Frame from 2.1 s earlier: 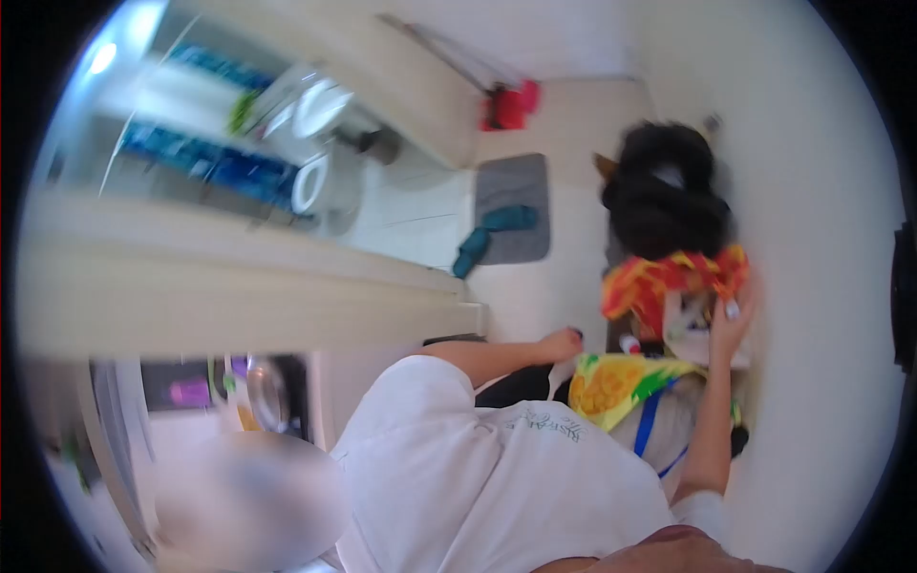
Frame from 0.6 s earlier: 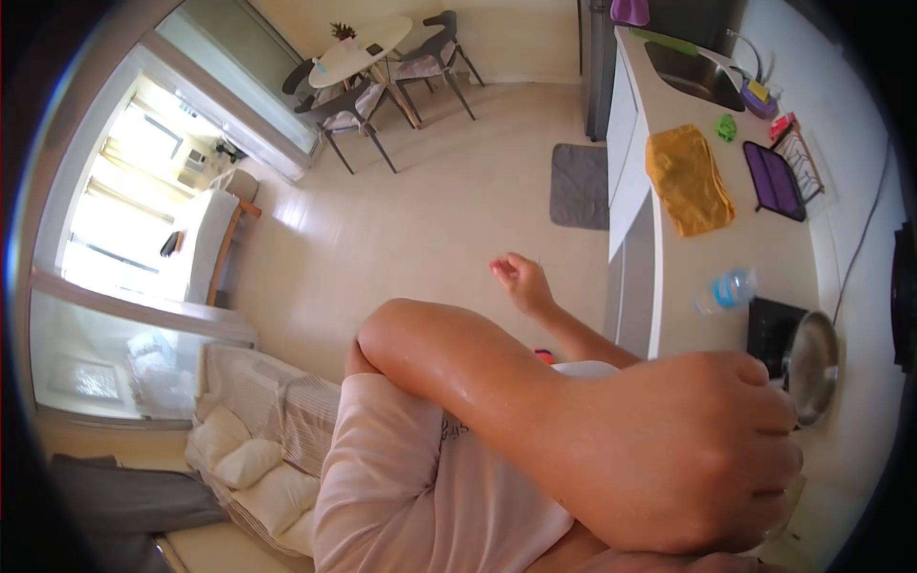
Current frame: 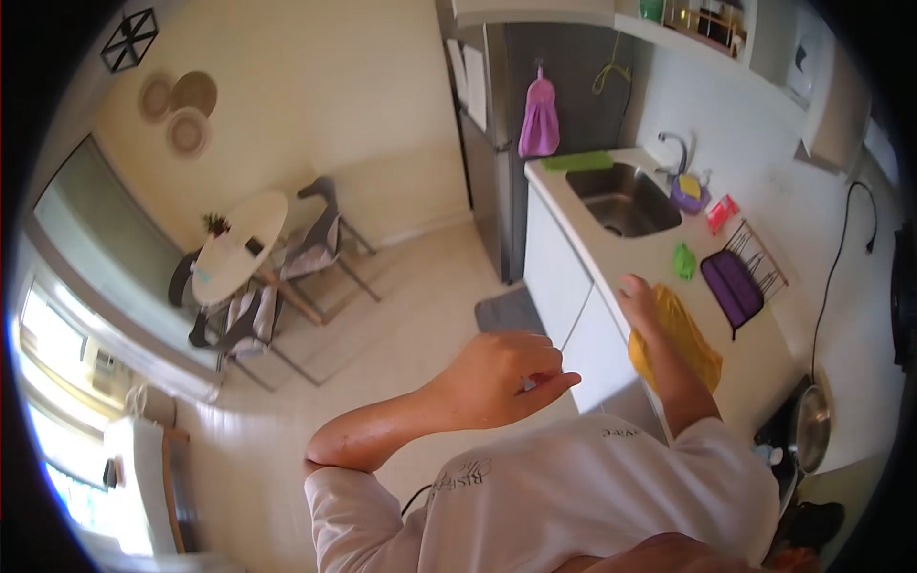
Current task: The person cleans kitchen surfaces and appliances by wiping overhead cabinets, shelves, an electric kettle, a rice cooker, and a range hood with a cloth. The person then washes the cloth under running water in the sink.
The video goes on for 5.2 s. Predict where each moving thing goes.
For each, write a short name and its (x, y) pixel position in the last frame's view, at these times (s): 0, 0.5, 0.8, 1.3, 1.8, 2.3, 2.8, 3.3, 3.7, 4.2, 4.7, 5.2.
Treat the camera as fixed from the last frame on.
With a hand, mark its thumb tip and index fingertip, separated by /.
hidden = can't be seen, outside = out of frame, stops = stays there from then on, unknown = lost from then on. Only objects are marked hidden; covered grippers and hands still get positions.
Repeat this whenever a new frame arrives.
green cleaning cloth: (685, 262) (682, 253) (671, 185) (647, 122) (711, 56) (646, 32) (649, 35) (704, 54) (715, 58) (698, 53) (664, 33) (631, 31)
green and white vinegar pouch: (652, 9) (652, 9) (652, 9) (652, 9) (652, 9) (652, 9) (652, 9) outside outside (668, 2) outside outside
left hand: (570, 379)/(542, 383) (599, 171)/(582, 172) (610, 140)/(612, 135) (630, 110)/(637, 120) (606, 95)/(616, 98) (552, 112)/(557, 118) outside outside outside outside outside outside
right hand: (619, 290)/(624, 276) (676, 265)/(685, 265) (687, 165)/(693, 169) (673, 101)/(672, 106) (692, 30)/(706, 35) (627, 15)/(639, 22) (636, 11)/(642, 17) (691, 33)/(700, 46) (701, 35)/(712, 41) (678, 29)/(691, 40) (640, 19)/(650, 25) (617, 13)/(623, 16)

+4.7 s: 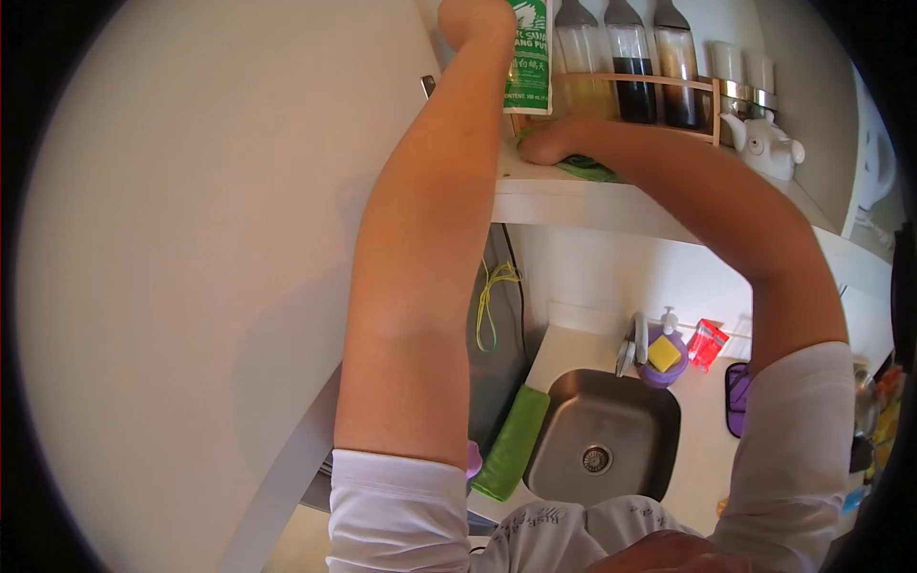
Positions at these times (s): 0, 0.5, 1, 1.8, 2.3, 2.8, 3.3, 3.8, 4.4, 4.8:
green cleaning cloth: (580, 166) (567, 234) (770, 240) (784, 255) (793, 278) (787, 278) (773, 281) (627, 204) hidden (792, 430)
green and white vinegar pouch: (527, 52) (530, 78) (523, 74) (519, 94) stops
left hand: (480, 0)/(477, 15) (499, 39)/(491, 45) (515, 55)/(492, 26) (614, 114)/(604, 113) (632, 119)/(619, 119) (607, 126)/(596, 123) (665, 350)/(666, 317) (555, 491)/(569, 487) (619, 510)/(629, 505) (769, 491)/(769, 450)
right hand: (522, 159)/(537, 159) (519, 202)/(517, 190) (775, 194)/(778, 192) (778, 199)/(780, 205) (803, 214)/(803, 222) (802, 214)/(804, 224) (779, 207)/(786, 215) (643, 241)/(627, 193) unknown

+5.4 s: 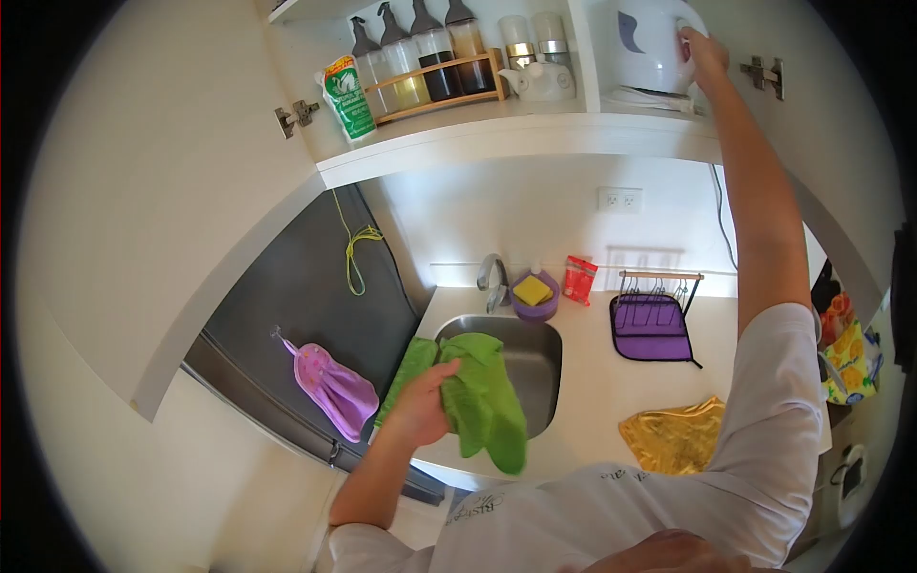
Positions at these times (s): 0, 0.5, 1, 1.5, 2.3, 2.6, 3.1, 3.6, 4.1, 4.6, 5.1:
green cleaning cloth: (483, 398) (437, 362) (516, 355) (488, 359) (521, 369) (470, 348) (345, 395) (327, 412) (399, 382) (455, 422) (489, 355)
white electric kettle: (655, 46) (720, 96) (564, 309) (550, 337) (546, 386) (534, 370) (516, 338) (507, 349) (480, 354) (501, 387) (567, 319)
left hand: (454, 360)/(484, 357) (428, 312)/(441, 294) (523, 355)/(538, 339) (539, 360)/(534, 339) (525, 363)/(527, 342) (466, 324)/(480, 315) (346, 383)/(355, 389) (333, 416)/(337, 419) (413, 385)/(415, 367) (495, 333)/(514, 329) (515, 368)/(508, 346)
right hand: (682, 30)/(688, 37) (780, 88)/(771, 91) (579, 331)/(586, 327) (571, 340)/(573, 342) (546, 387)/(550, 375) (561, 360)/(563, 361) (489, 320)/(496, 307) (477, 340)/(478, 327) (464, 345)/(473, 325) (542, 332)/(539, 344) (624, 305)/(618, 329)

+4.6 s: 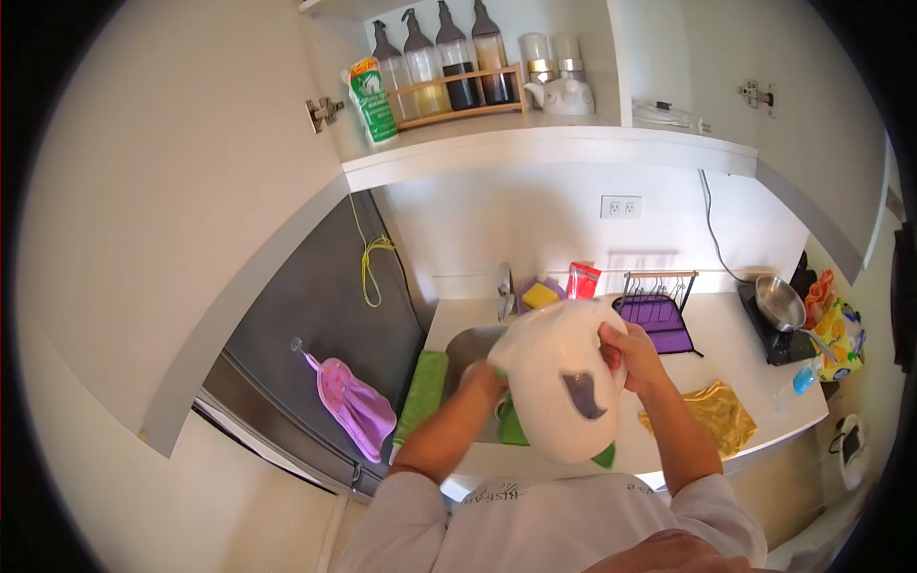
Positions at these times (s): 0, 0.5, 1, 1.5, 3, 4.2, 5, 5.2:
green cleaning cloth: (513, 423) (539, 353) (573, 350) (596, 333) (547, 358) (640, 264) (546, 368) (562, 340)
white electric kettle: (563, 380) (607, 311) (614, 299) (590, 384) (728, 405) stops
round white kettle base with cord: (665, 115) (665, 115) (665, 115) (665, 115) (665, 115) (715, 162) (607, 350) (606, 353)
left hand: (549, 329)/(562, 326) (565, 363)/(556, 342) (604, 375)/(604, 352) (612, 333)/(615, 314) (532, 327)/(533, 309) (650, 245)/(652, 231) (559, 346)/(556, 334) (583, 354)/(583, 330)
right hand: (601, 322)/(595, 335) (658, 295)/(654, 317) (638, 312)/(629, 319) (632, 336)/(605, 359) (737, 415)/(746, 413) (752, 207)/(731, 170) (635, 352)/(623, 351) (628, 348)/(607, 353)

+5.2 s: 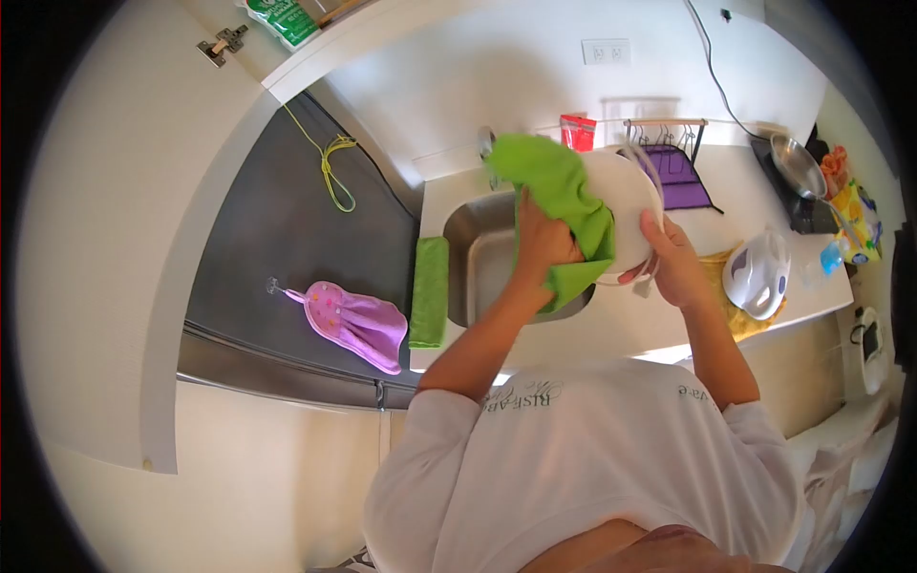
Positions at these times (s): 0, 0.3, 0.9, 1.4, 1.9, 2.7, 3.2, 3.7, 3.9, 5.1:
green cleaning cloth: (562, 203) (577, 266) (511, 203) (549, 253) (528, 321) (577, 227) (581, 234) (553, 242) (571, 224) (536, 251)
white electric kettle: (757, 275) (757, 275) (757, 275) (757, 275) (757, 275) (757, 275) (757, 275) (757, 275) (757, 275) (766, 190)
round white kettle base with cord: (619, 215) (606, 280) (763, 222) (780, 178) (749, 212) (767, 197) stops
left hand: (591, 218)/(585, 189) (593, 219)/(590, 214) (472, 222)/(512, 188) (436, 253)/(463, 199) (446, 343)/(456, 286) (483, 198)/(507, 163) (475, 213)/(498, 178) (459, 227)/(482, 194) (477, 199)/(500, 171) (426, 237)/(450, 204)
right hand: (646, 208)/(620, 214) (603, 268)/(599, 274) (793, 189)/(784, 182) (785, 152)/(783, 158) (744, 189)/(743, 187) (786, 273)/(801, 264) (765, 215)/(766, 216) (777, 219)/(774, 220) (784, 282)/(797, 274) (773, 228)/(791, 223)

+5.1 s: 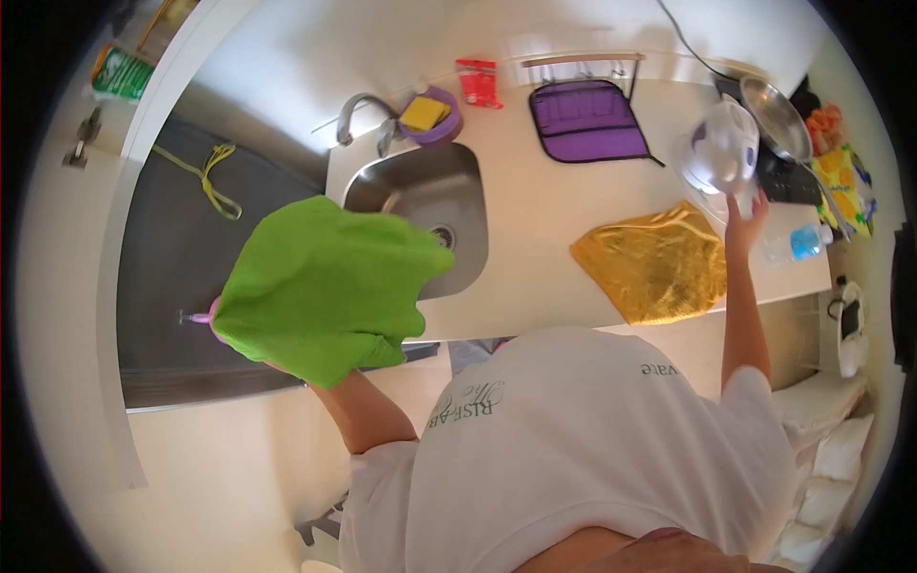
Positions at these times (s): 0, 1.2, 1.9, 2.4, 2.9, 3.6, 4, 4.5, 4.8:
green cleaning cloth: (330, 286) (217, 365) (222, 184) (195, 14) hidden outside outside outside outside
left hand: (215, 314)/(226, 279) (185, 353)/(191, 337) (158, 216)/(181, 156) unknown
right hand: (727, 196)/(755, 192) (267, 145)/(236, 123) unknown

